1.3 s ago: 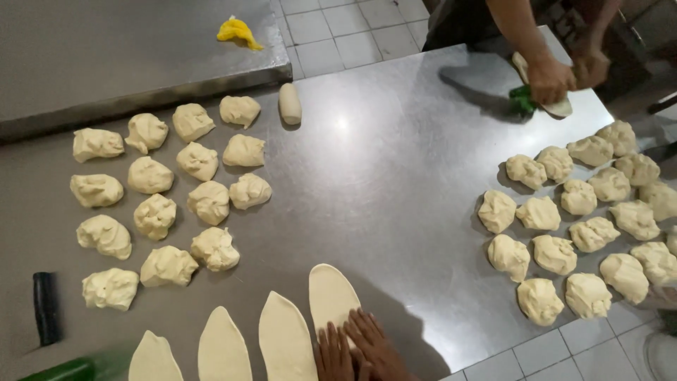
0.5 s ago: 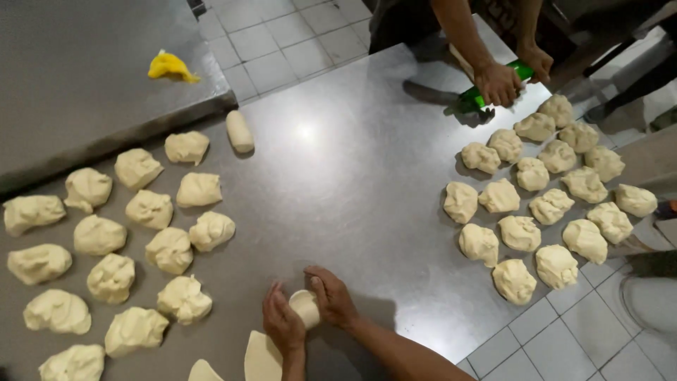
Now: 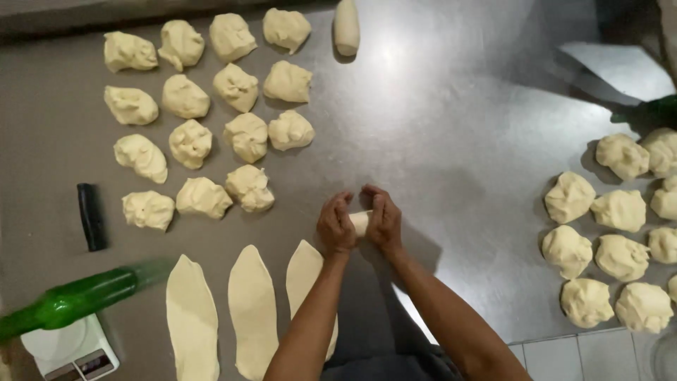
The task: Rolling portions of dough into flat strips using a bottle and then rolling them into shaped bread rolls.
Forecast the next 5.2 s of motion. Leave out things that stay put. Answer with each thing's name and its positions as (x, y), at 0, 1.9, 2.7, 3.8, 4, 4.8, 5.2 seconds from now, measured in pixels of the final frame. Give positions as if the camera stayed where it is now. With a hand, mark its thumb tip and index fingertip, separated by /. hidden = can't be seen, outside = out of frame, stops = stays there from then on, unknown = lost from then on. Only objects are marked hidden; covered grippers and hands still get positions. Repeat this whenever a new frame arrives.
pale dough piece: (360, 223) (383, 33) stops
pale dough piece: (306, 284) (314, 299) (310, 295) (304, 265) (307, 249) (345, 91) (354, 89)
right hand: (378, 194)/(369, 186) (328, 351)/(319, 334) (319, 339)/(323, 314) (317, 261)/(311, 247) (317, 218)/(309, 208) (335, 91)/(348, 67) (329, 130)/(362, 104)

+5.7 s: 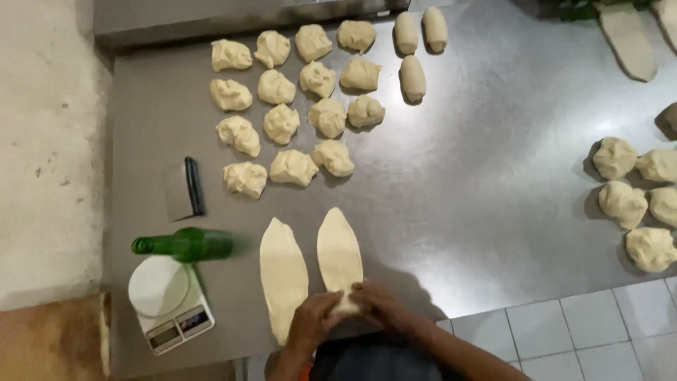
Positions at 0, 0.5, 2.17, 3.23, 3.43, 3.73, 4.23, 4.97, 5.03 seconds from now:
pale dough piece: (341, 265) (338, 251) (320, 207) (443, 61) (441, 69) stops
pale dough piece: (284, 279) (284, 279) (284, 279) (284, 279) (284, 279) (283, 274) (271, 267) (275, 255) (275, 250)
left hand: (344, 317)/(342, 292) (355, 292)/(338, 282) (291, 188)/(301, 184) unknown
right hand: (362, 317)/(352, 297) (353, 286)/(354, 273) (323, 186)/(324, 179) (446, 59)/(473, 52) (400, 152)/(424, 134) (302, 327)/(291, 292) (284, 311)/(283, 285) (288, 284)/(291, 274) (291, 280)/(295, 277)

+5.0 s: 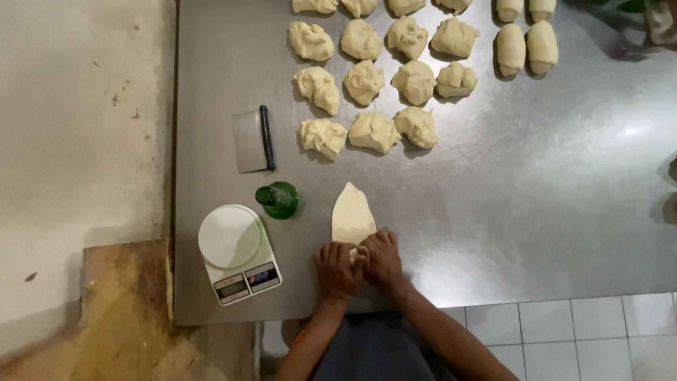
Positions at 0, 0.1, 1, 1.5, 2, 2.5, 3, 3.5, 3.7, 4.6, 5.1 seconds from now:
pale dough piece: (353, 222) (352, 217) (352, 204) (350, 200) (351, 188) (344, 187) (336, 184) (525, 80) (510, 97) (515, 103) (515, 103)
green glass bottle: (278, 199) (278, 199) (278, 199) (278, 199) (278, 199) (278, 199) (278, 199) (278, 199) (266, 207) (308, 295) (288, 315)
pale dough piece: (416, 126) (416, 126) (416, 126) (416, 126) (416, 126) (416, 126) (416, 126) (416, 126) (416, 126) (444, 214) (370, 270)
left hand: (367, 253)/(352, 243) (365, 251)/(351, 246) (358, 216)/(353, 202) (354, 205)/(347, 191) (334, 174)/(339, 169) (350, 186)/(332, 164) (339, 203)/(316, 182) (308, 206)/(261, 201) (300, 198)/(255, 205) (332, 289)/(298, 268) (319, 316)/(285, 291)
right hand: (359, 252)/(360, 242) (361, 249)/(363, 246) (363, 215)/(358, 206) (367, 202)/(363, 188) (368, 158)/(358, 164) (345, 186)/(340, 162) (347, 191)/(338, 173) (517, 86)/(546, 73) (478, 106)/(525, 81) (478, 207)/(433, 194) (360, 287)/(372, 255)

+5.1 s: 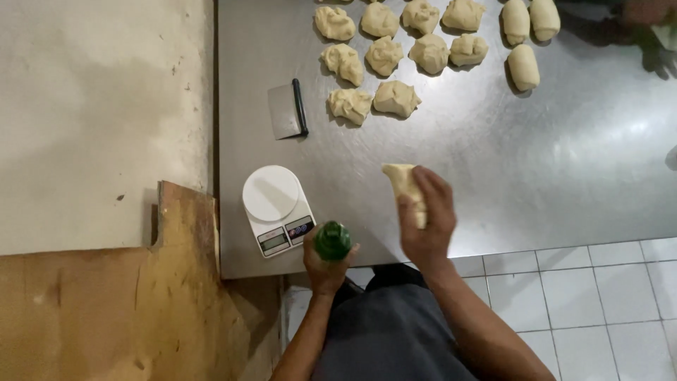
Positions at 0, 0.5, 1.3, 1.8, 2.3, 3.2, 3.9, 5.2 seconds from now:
green glass bottle: (332, 241) (400, 204) (390, 139) (393, 140) (404, 237) (401, 179) (402, 197) (397, 195)
pale dough piece: (406, 193) (371, 207) (377, 183) (374, 191) (371, 186) stops
pale dough piece: (396, 98) (396, 98) (396, 98) (396, 98) (396, 98) (396, 98) (396, 98) (424, 205)
left hand: (358, 247)/(326, 225) (382, 234)/(373, 193) (377, 164)/(364, 143) (370, 128)/(353, 132) (385, 258)/(372, 233) (383, 172)/(358, 156) (399, 240)/(374, 206) (409, 242)/(380, 213)
right hand: (401, 197)/(410, 171) (396, 221)/(399, 205) (392, 155)/(386, 142) (384, 141)/(385, 139) (399, 264)/(391, 229) (394, 198)/(391, 178) (419, 129)/(399, 106) (426, 222)/(429, 194)

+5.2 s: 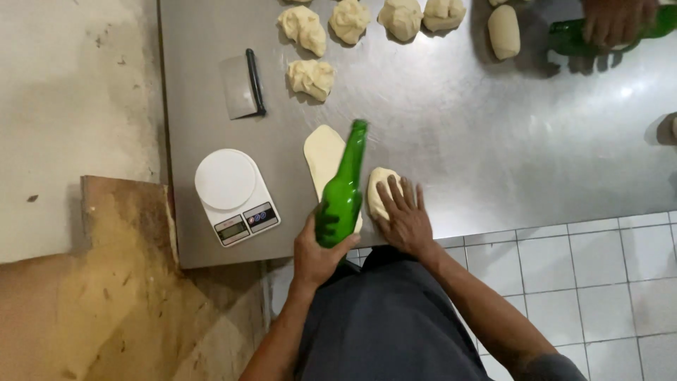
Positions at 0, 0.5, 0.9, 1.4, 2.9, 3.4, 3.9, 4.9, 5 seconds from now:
green glass bottle: (343, 190) (414, 159) (415, 128) (416, 136) (388, 187) (348, 228) (461, 160) (452, 82) (469, 103)
pale dough piece: (383, 194) (393, 177) (397, 163) (390, 158) (397, 160) stops
pale dough piece: (310, 79) (310, 79) (310, 79) (310, 79) (302, 78) (476, 129) (463, 171) (450, 140) (456, 149)
left hand: (358, 238)/(330, 206) (396, 157)/(387, 143) (399, 132)/(386, 118) (393, 130)/(372, 118) (405, 215)/(365, 200) (369, 256)/(349, 245) (448, 197)/(423, 162) (439, 71)/(418, 81) (450, 83)/(425, 85)
right hand: (383, 212)/(386, 183) (404, 156)/(402, 147) (410, 132)/(406, 120) (404, 142)/(405, 132) (316, 86)/(295, 78) (495, 104)/(466, 100) (499, 171)/(506, 157) (452, 68)/(450, 67) (460, 87)/(460, 86)

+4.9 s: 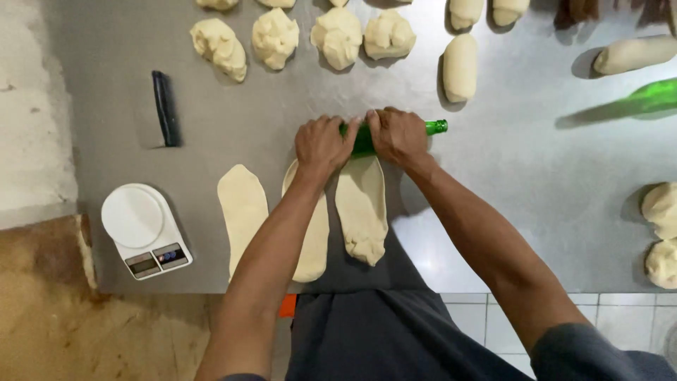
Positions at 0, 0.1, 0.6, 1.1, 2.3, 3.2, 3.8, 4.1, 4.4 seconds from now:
green glass bottle: (376, 137) (389, 166) (390, 278) (401, 154) (384, 273) (306, 293) (452, 249) (460, 190) (457, 202)
pale dough piece: (389, 35) (389, 35) (389, 35) (389, 35) (389, 35) (461, 230) (437, 236) (438, 226) (444, 227)
left hand: (359, 124)/(341, 127) (366, 144)/(346, 136) (366, 292)/(366, 266) (379, 116)/(367, 113) (359, 297)/(353, 256) (329, 323)/(312, 292) (436, 271)/(444, 238) (440, 175)/(427, 169) (448, 204)/(434, 188)
right hand: (374, 122)/(375, 118) (379, 148)/(383, 143) (382, 301)/(390, 257) (388, 146)/(393, 130) (379, 144)/(384, 112) (495, 227)/(472, 207) (460, 261)/(465, 245) (451, 172)/(452, 172) (460, 193)/(457, 183)

